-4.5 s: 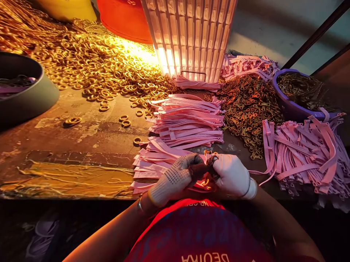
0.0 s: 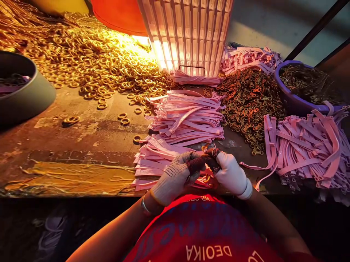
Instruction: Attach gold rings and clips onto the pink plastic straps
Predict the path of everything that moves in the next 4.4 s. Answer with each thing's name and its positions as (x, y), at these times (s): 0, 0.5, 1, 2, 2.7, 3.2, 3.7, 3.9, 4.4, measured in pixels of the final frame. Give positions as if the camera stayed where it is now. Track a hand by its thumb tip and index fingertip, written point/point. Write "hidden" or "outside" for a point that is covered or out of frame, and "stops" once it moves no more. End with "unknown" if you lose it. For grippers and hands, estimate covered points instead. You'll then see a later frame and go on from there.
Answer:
pink plastic strap: hidden hidden hidden (178, 138) (177, 141) (187, 156) hidden hidden hidden
gold ring: hidden hidden hidden hidden hidden hidden (198, 150) (202, 146) (208, 152)
gold metal clip: hidden hidden hidden hidden hidden hidden (249, 119) (224, 135) (213, 150)
left hand: (205, 159)/(204, 163) (213, 146)/(211, 153) (215, 134)/(217, 134) (200, 163)/(202, 167) (199, 163)/(199, 169) (169, 145)/(172, 145) (201, 151)/(203, 151) (200, 146)/(199, 157) (207, 156)/(202, 159)
right hand: (209, 162)/(204, 156) (215, 156)/(215, 159) (225, 155)/(220, 149) (212, 158)/(211, 160) (211, 165)/(207, 164) (236, 139)/(233, 136) (242, 117)/(236, 118) (224, 140)/(220, 136) (217, 162)/(212, 161)

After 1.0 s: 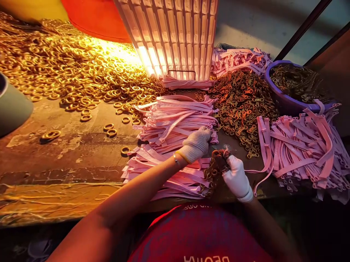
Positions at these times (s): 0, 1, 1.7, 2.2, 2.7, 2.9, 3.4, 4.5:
pink plastic strap: hidden (166, 150) (166, 152) (178, 167) hidden hidden hidden hidden
gold ring: hidden hidden hidden hidden (189, 161) (193, 156) (201, 161) (222, 149)
gold metal clip: hidden hidden hidden hidden (242, 123) (216, 142) (206, 158) (232, 150)
left hand: (208, 140)/(210, 140) (192, 174)/(194, 179) (190, 175)/(191, 181) (158, 158)/(161, 157) (192, 161)/(195, 161) (190, 156)/(191, 168) (198, 167)/(193, 170) (233, 125)/(231, 126)
right hand: (219, 163)/(213, 156) (204, 167)/(204, 169) (204, 174)/(201, 174) (230, 144)/(227, 141) (234, 121)/(229, 122) (216, 147)/(213, 143) (211, 170)/(206, 169) (225, 158)/(220, 152)

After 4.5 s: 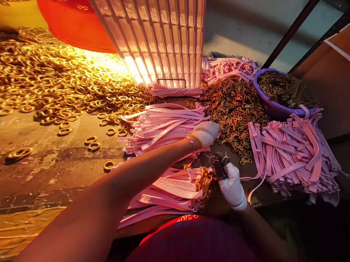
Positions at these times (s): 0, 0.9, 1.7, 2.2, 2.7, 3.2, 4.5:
pink plastic strap: hidden (178, 152) (173, 182) hidden hidden hidden hidden
gold ring: (213, 159) (194, 176) (205, 177) hidden hidden hidden hidden
gold ring: hidden hidden hidden (175, 182) (182, 181) (190, 179) (218, 160)
gold metal clip: (224, 159) (198, 172) (210, 173) hidden hidden hidden hidden
gold metal clip: hidden hidden hidden hidden hidden (199, 169) (228, 158)
left hand: (224, 133)/(222, 134) (190, 184)/(187, 192) (151, 188)/(155, 185) (176, 160)/(189, 169) (185, 177)/(185, 186) (195, 188)/(191, 192) unknown
right hand: (217, 168)/(212, 162) (202, 176)/(199, 178) (210, 182)/(210, 182) (221, 145)/(218, 142) (215, 144)/(214, 143) (197, 185)/(188, 177) (222, 171)/(216, 166)

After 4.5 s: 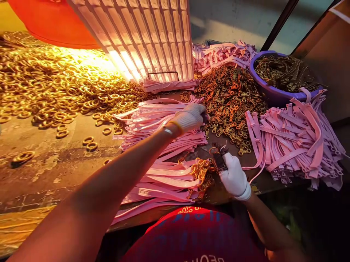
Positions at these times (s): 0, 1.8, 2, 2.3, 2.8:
gold ring: (213, 151) (204, 175) hidden hidden hidden
gold metal clip: (223, 148) (208, 172) hidden hidden hidden
right hand: (218, 162)/(211, 157) (212, 178)/(211, 181) (217, 150)/(214, 149) (218, 129)/(216, 130) (219, 132)/(217, 130)

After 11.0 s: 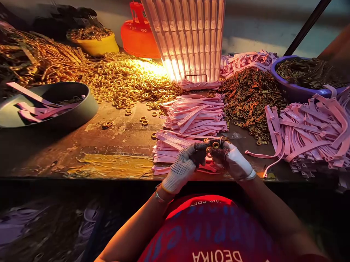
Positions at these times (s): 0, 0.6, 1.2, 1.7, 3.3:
pink plastic strap: hidden hidden hidden (195, 97) (203, 120)
gold ring with clip: (215, 145) (218, 138) (226, 130) (232, 127) (214, 139)
left hand: (205, 152)/(210, 146) (213, 141)/(209, 147) (215, 113)/(214, 118) (220, 105)/(220, 106) (207, 140)/(209, 143)
right hand: (211, 149)/(209, 144) (218, 151)/(216, 149) (226, 139)/(223, 139) (235, 138)/(229, 132) (217, 148)/(216, 148)

